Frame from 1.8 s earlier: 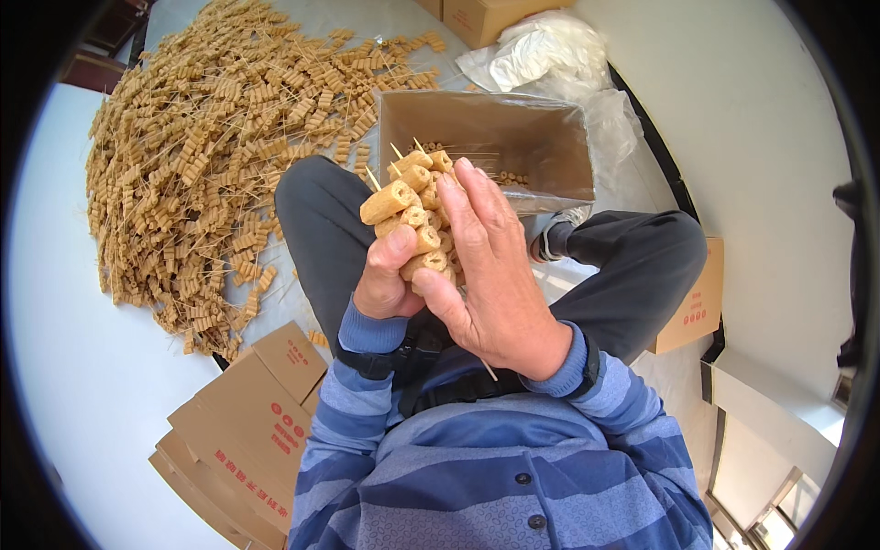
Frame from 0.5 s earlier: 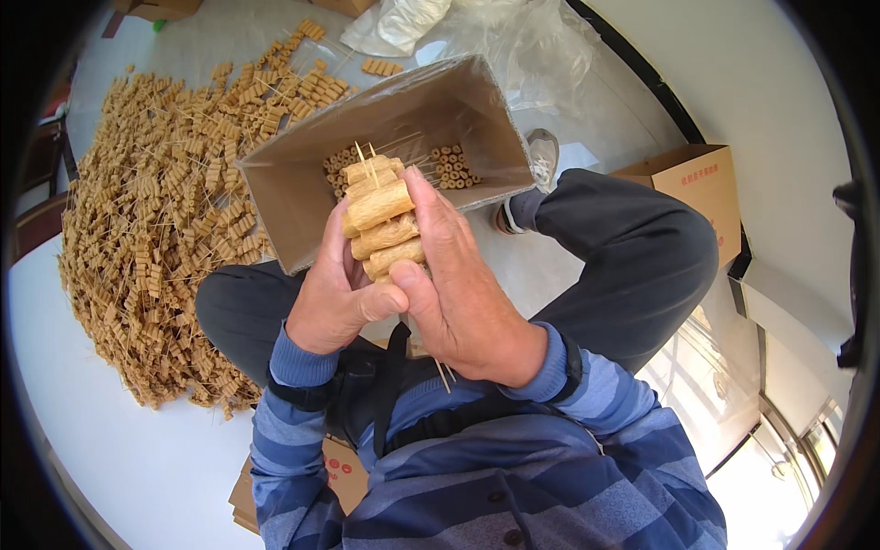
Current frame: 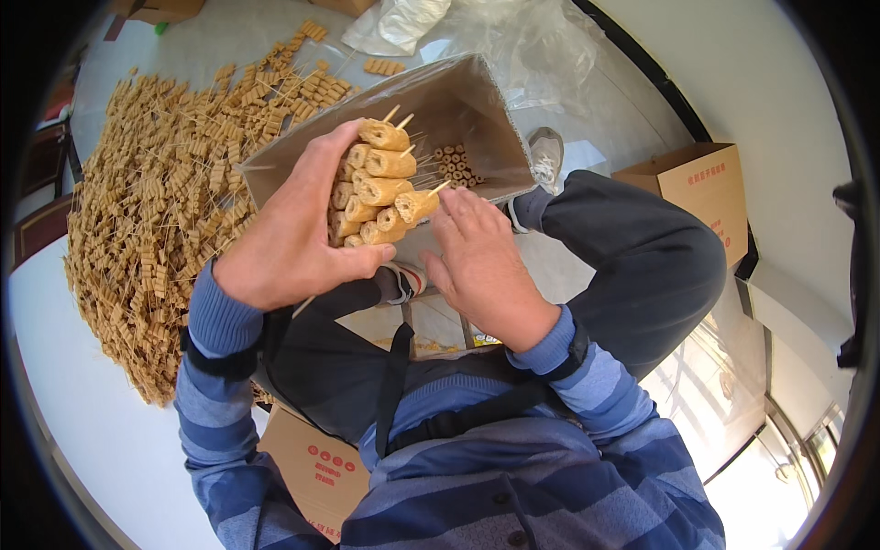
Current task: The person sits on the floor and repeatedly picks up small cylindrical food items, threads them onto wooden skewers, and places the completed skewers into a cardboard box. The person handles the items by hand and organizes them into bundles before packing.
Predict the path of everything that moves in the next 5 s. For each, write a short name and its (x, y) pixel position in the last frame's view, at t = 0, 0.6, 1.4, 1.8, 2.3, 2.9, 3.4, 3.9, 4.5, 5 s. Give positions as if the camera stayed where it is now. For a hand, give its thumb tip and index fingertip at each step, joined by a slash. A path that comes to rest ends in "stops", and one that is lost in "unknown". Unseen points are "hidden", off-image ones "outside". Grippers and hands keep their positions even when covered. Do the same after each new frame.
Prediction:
bundle of skewered food rolls: (374, 190) (445, 121) (445, 121) (442, 124) (443, 122) (444, 122) (441, 115) (425, 112) (428, 121) (429, 122)
plastic-lined cardboard box: (406, 148) (398, 158) (392, 166) (392, 163) (393, 161) (396, 155) (394, 155) stops
left hand: (384, 251)/(362, 131) (435, 179)/(434, 122) (436, 146)/(449, 114) (432, 146)/(444, 119) (431, 142)/(444, 115) (430, 137)/(440, 120) (429, 146)/(440, 126) (403, 142)/(409, 127) (409, 152)/(421, 135) (420, 157)/(422, 153)
right hand: (434, 253)/(436, 203) (445, 227)/(442, 205) (445, 247)/(432, 221) (445, 248)/(433, 224) (440, 243)/(434, 225) (440, 234)/(431, 216) (430, 227)/(427, 209) (431, 228)/(426, 207) (433, 227)/(424, 207) (427, 228)/(411, 212)

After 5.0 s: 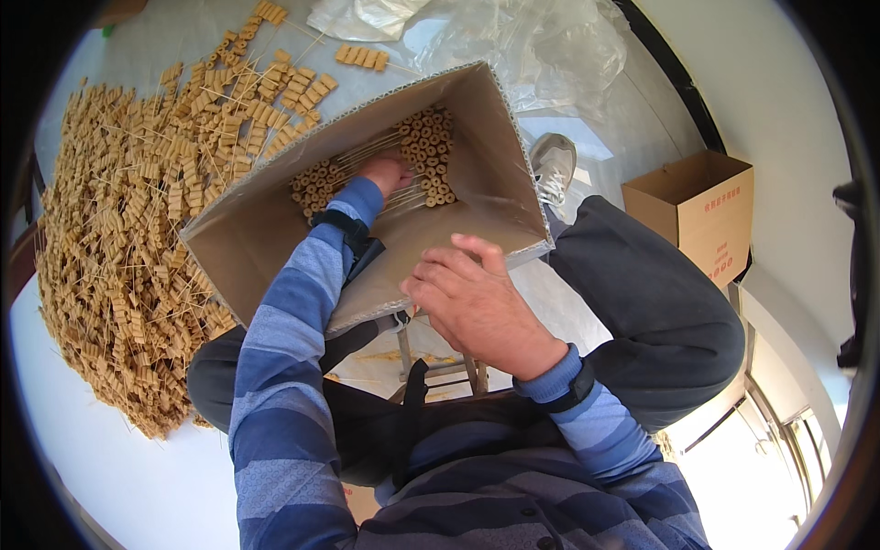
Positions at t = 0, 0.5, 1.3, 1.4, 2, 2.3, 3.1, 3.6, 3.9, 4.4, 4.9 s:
plastic-lined cardboard box: (378, 199) (380, 202) (374, 200) (375, 198) (375, 201) (375, 202) (375, 203) (377, 203) (376, 201) (375, 163) (402, 111)
left hand: (408, 164)/(409, 155) (404, 168)/(409, 163) (406, 186)/(407, 186) (406, 179)/(405, 173) (408, 168)/(405, 165) (413, 167)/(410, 163) (403, 150)/(403, 150) (414, 148)/(411, 133) (410, 142)/(408, 125) (119, 344)/(117, 312) (327, 355)/(330, 350)
right hand: (435, 304)/(415, 287) (435, 299)/(414, 284) (433, 297)/(415, 285) (434, 297)/(415, 284) (437, 299)/(415, 285) (438, 299)/(415, 286) (435, 299)/(413, 287) (436, 301)/(412, 286) (442, 292)/(411, 283) (425, 286)/(396, 268) (361, 381)/(346, 369)

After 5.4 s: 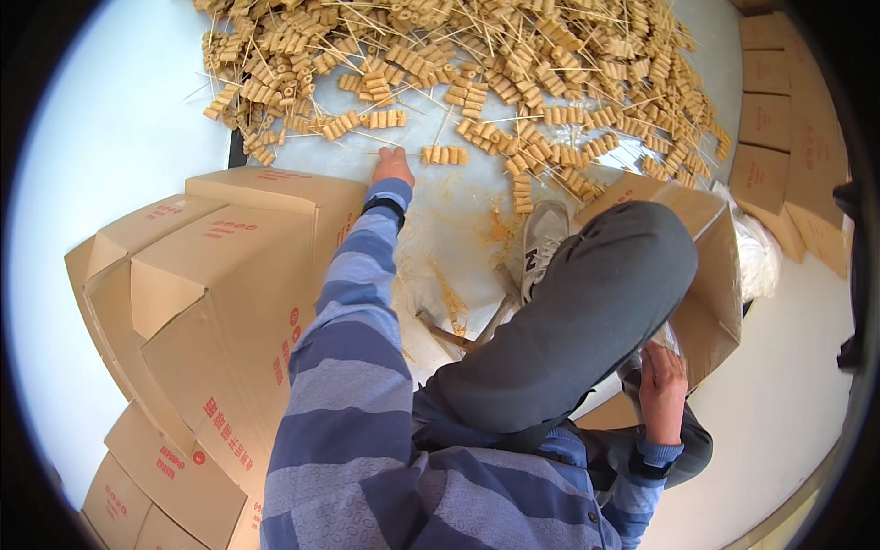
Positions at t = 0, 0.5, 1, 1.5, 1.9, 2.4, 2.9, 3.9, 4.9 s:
bundle of skewered food rolls: (443, 155) (359, 110) (379, 90) (378, 85) (390, 112) (485, 108) (636, 251) (650, 272) (722, 252)
left hand: (399, 169)/(400, 155) (377, 141)/(375, 135) (407, 90)/(416, 95) (413, 82)/(417, 88) (433, 134)/(439, 134) (499, 220)/(527, 221) (564, 393)/(581, 390) (626, 414)/(606, 426) (378, 137)/(374, 126)
right hand: (649, 357)/(649, 346) (648, 350)/(648, 340) (643, 346)/(645, 340) (642, 349)/(645, 342) (642, 345)/(644, 337) (638, 336)/(636, 298) (652, 333)/(611, 310) (641, 372)/(607, 371) (695, 310)/(668, 314)

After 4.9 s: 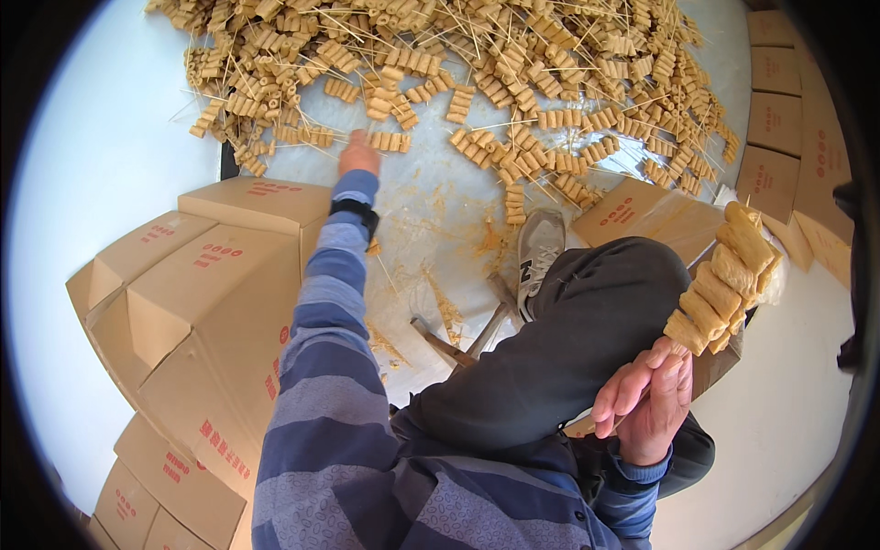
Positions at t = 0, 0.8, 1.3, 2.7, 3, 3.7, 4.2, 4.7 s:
bundle of skewered food rolls: (722, 282) (719, 293) (691, 396) (676, 457) (676, 460) (687, 446) (696, 452) (673, 451)
left hand: (368, 144)/(364, 132) (406, 129)/(404, 142) (641, 426)/(635, 415) (696, 442)/(720, 415) (691, 459)/(727, 422) (710, 450)/(722, 414) (699, 458)/(712, 430) (678, 460)/(702, 428)
right hand: (682, 353)/(652, 356) (674, 347)/(646, 344) (636, 450)/(618, 431) (617, 484)/(598, 475) (622, 483)/(603, 471) (619, 471)/(609, 457) (660, 474)/(641, 458) (639, 471)/(609, 467)

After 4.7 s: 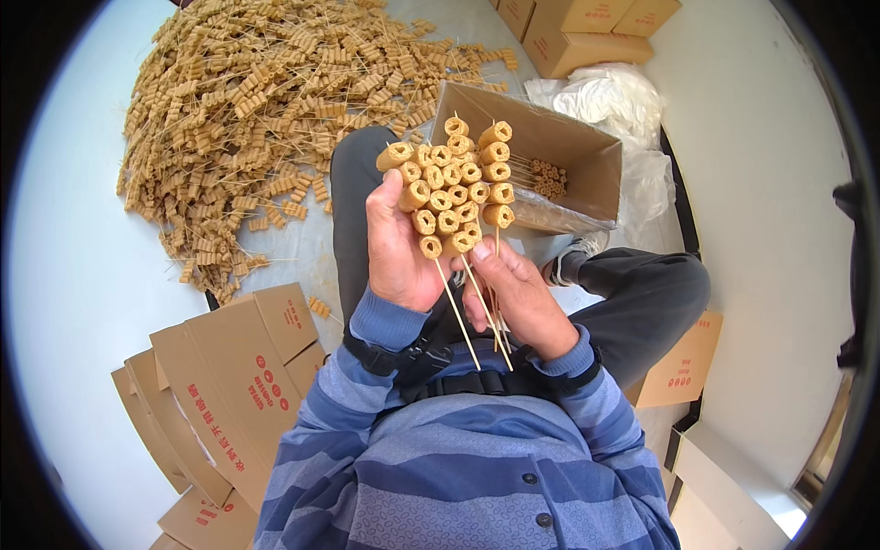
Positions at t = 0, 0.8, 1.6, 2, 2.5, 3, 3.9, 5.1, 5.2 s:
bundle of skewered food rolls: (448, 190) (436, 186) (429, 188) (436, 193) (436, 209) (472, 124) (511, 199) (512, 199) (519, 188)
left hand: (389, 171)/(448, 155) (371, 170)/(410, 151) (361, 174)/(423, 148) (379, 181)/(430, 153) (390, 186)/(463, 160) (467, 102)/(494, 90) (501, 213)/(516, 181) (501, 202)/(515, 176) (507, 191)/(514, 170)
right hand: (480, 244)/(459, 269) (483, 245)/(465, 253) (488, 244)/(471, 246) (494, 242)/(506, 234) (478, 262)/(476, 259) (572, 232)/(556, 214) (554, 249)/(552, 229) (537, 261)/(540, 243) (532, 261)/(535, 247)

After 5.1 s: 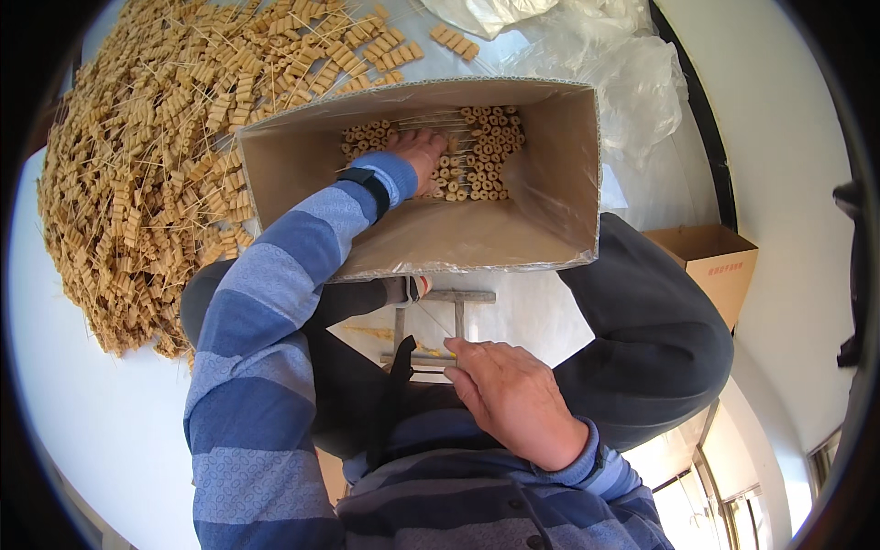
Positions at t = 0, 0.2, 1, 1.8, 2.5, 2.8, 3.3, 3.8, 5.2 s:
bundle of skewered food rolls: hidden hidden (235, 323) (261, 295) (232, 329) (231, 326) (240, 290) (146, 366) (171, 416)
left hand: (433, 185)/(442, 135) (426, 188)/(431, 141) (269, 307)/(273, 304) (296, 274)/(298, 272) (240, 299)/(252, 304) (239, 299)/(249, 299) (279, 266)/(290, 272) (214, 369)/(237, 372) (281, 300)/(281, 297)
right hand: (455, 376)/(458, 344) (453, 368)/(455, 341) (412, 363)/(415, 343) (435, 332)/(437, 319) (454, 336)/(453, 323) (449, 335)/(442, 317) (432, 329)/(436, 319) (325, 411)/(321, 385) (346, 383)/(342, 388)

